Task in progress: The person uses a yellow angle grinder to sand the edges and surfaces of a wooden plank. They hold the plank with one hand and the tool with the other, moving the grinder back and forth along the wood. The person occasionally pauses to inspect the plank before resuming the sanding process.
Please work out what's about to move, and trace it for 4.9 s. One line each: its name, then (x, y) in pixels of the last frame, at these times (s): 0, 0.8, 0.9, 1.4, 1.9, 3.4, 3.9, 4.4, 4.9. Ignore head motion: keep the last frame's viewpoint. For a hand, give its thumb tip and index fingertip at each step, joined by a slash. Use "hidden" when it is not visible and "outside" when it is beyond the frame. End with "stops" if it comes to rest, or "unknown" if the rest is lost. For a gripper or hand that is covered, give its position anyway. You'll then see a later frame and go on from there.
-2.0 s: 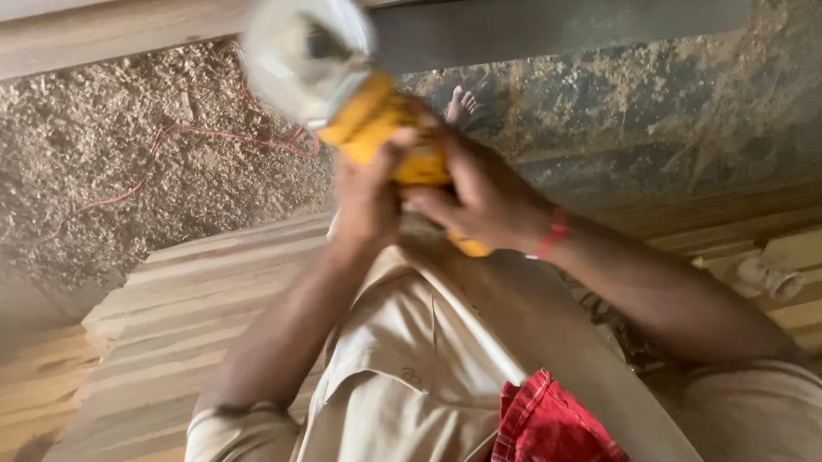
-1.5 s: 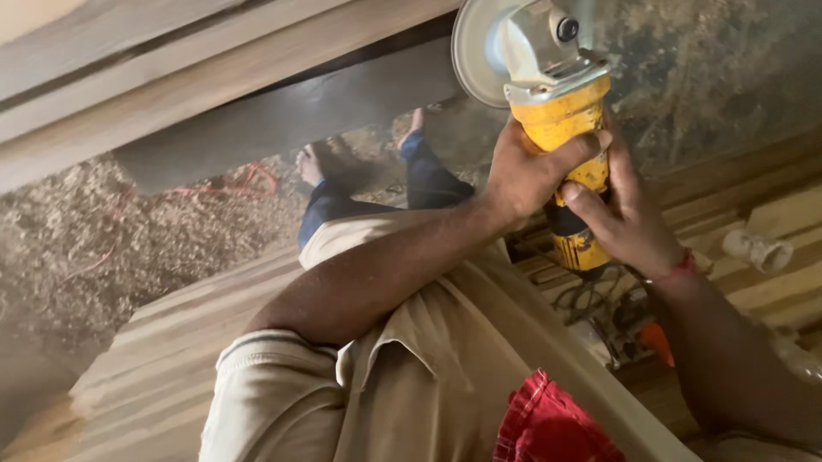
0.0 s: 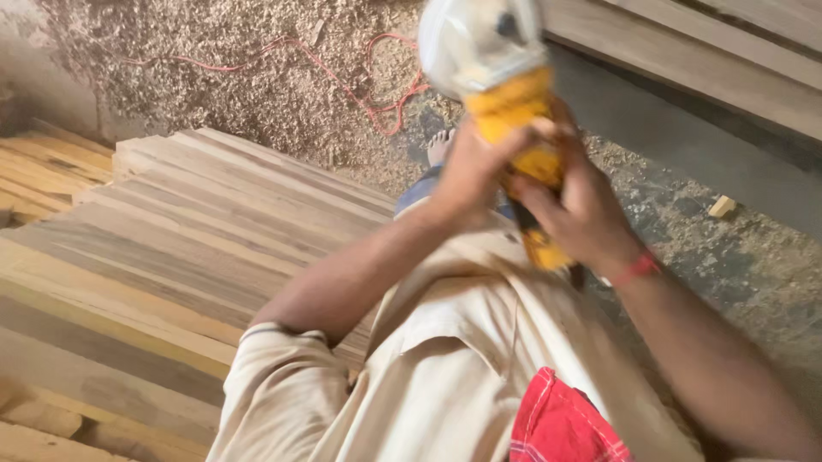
yellow angle grinder: (516, 126) (546, 135) (667, 188) outside outside outside outside outside outside
long grooved wooden plank: (700, 45) (700, 45) (700, 45) (700, 45) (700, 45) outside outside outside outside
left hand: (533, 135)/(537, 111) (568, 154)/(574, 127) (696, 215)/(699, 192) outside outside outside outside outside outside
right hand: (518, 178)/(538, 113) (542, 208)/(594, 126) (651, 254)/(713, 186) outside outside outside outside unknown

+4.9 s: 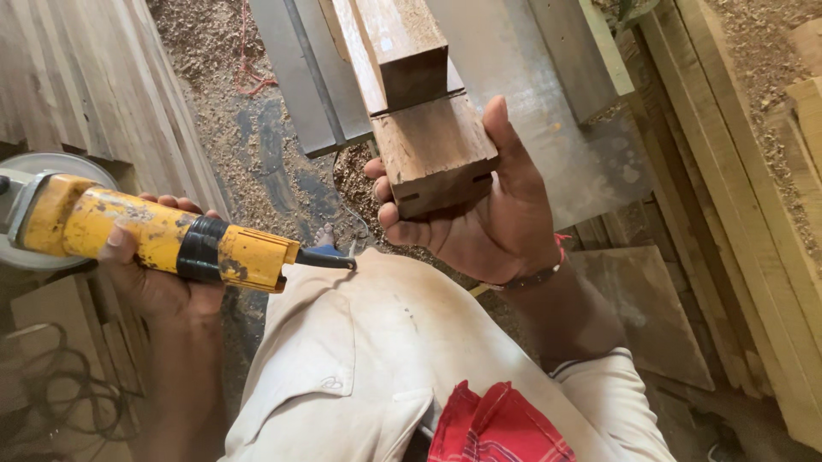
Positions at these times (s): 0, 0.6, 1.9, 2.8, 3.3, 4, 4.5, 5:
yellow angle grinder: (122, 228) (128, 225) (129, 219) (71, 157) (90, 41) outside outside outside
long grooved wooden plank: (402, 64) (397, 62) (392, 77) (425, 158) (299, 1) stops
left hand: (116, 230)/(148, 208) (126, 227)/(156, 206) (129, 217)/(160, 201) (73, 161)/(111, 149) (89, 57)/(136, 46) outside outside outside
right hand: (509, 100)/(388, 133) (508, 99)/(388, 134) (498, 115)/(380, 146) (438, 289)/(458, 273) (182, 172)/(223, 136) outside outside outside

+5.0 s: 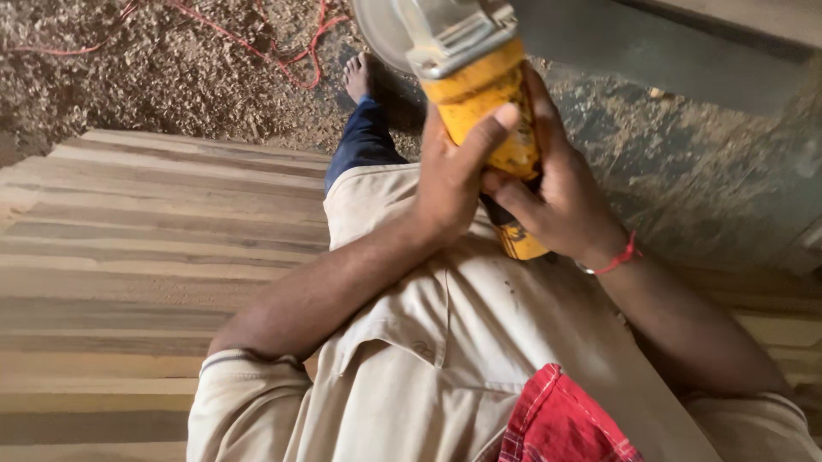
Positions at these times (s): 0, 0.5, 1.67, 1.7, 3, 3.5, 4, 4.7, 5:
yellow angle grinder: (485, 109) (697, 154) outside outside outside outside (745, 162) (394, 66) (178, 12)
left hand: (502, 116)/(494, 75) (726, 176)/(701, 133) outside outside outside outside (768, 180)/(758, 146) (412, 77)/(415, 39) (179, 18)/outside
right hand: (485, 176)/(530, 66) (677, 214)/(748, 141) outside outside outside outside (722, 216)/(796, 149) (414, 145)/(434, 15) (240, 106)/outside

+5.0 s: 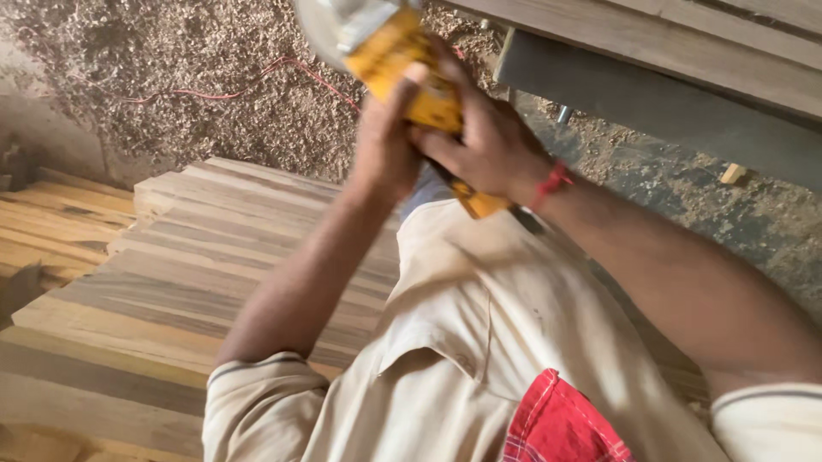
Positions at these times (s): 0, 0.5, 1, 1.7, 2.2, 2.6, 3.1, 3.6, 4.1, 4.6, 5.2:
yellow angle grinder: (401, 74) (571, 138) outside outside outside (742, 211) (510, 124) (349, 86) (395, 78) (535, 135) (810, 235)
left hand: (409, 78)/(424, 52) (592, 153)/(596, 129) outside outside outside (770, 229)/(762, 209) (532, 128)/(534, 108) (358, 100)/(374, 70) (402, 80)/(413, 49) (558, 137)/(560, 119) outside/(821, 229)
right hand: (416, 142)/(435, 34) (565, 203)/(613, 121) outside outside outside (720, 266)/(798, 207) (516, 188)/(553, 97) (374, 170)/(387, 53) (420, 173)/(430, 43) (525, 212)/(583, 106) (754, 293)/outside

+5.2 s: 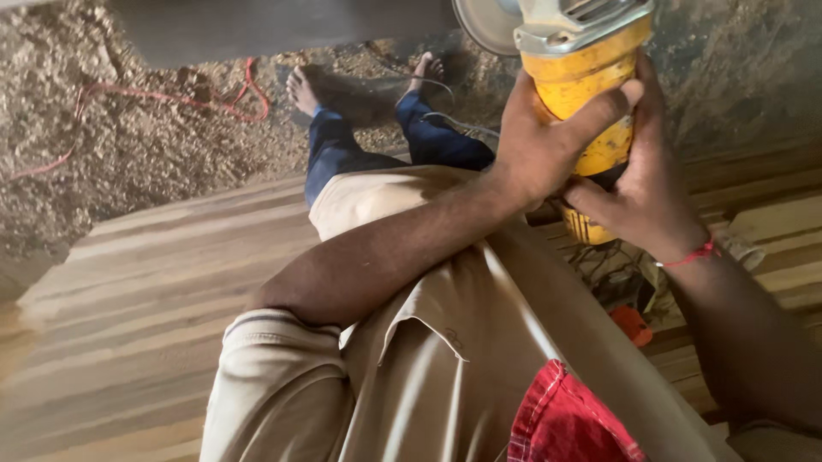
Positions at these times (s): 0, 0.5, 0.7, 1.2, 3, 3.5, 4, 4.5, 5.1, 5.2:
yellow angle grinder: (588, 87) (818, 49) outside outside outside outside outside outside outside outside
left hand: (623, 99)/(609, 68) outside/(813, 25) outside outside outside unknown
right hand: (563, 179)/(636, 58) (755, 126)/outside (814, 120)/outside outside outside outside outside (819, 155)/outside (644, 116)/outside (589, 121)/outside

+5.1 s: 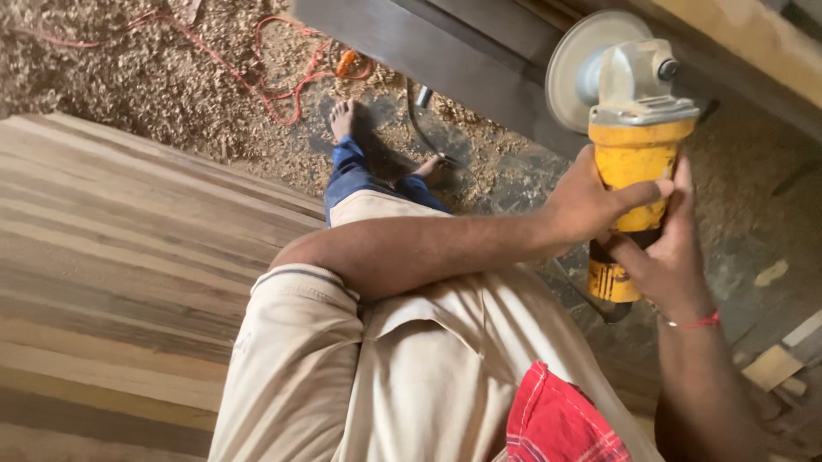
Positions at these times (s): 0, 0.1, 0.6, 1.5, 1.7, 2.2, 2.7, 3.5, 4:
yellow angle grinder: (635, 164) (602, 139) outside (521, 87) (666, 176) outside outside outside outside
left hand: (664, 189)/(650, 155) (630, 164)/(609, 127) outside (551, 115)/(540, 84) (697, 198)/(679, 162) outside outside outside outside
right hand: (596, 229)/(668, 142) (565, 211)/(630, 110) (248, 30)/outside (518, 189)/(573, 59) (643, 252)/(716, 154) (805, 323)/outside outside (389, 85)/outside (181, 50)/outside

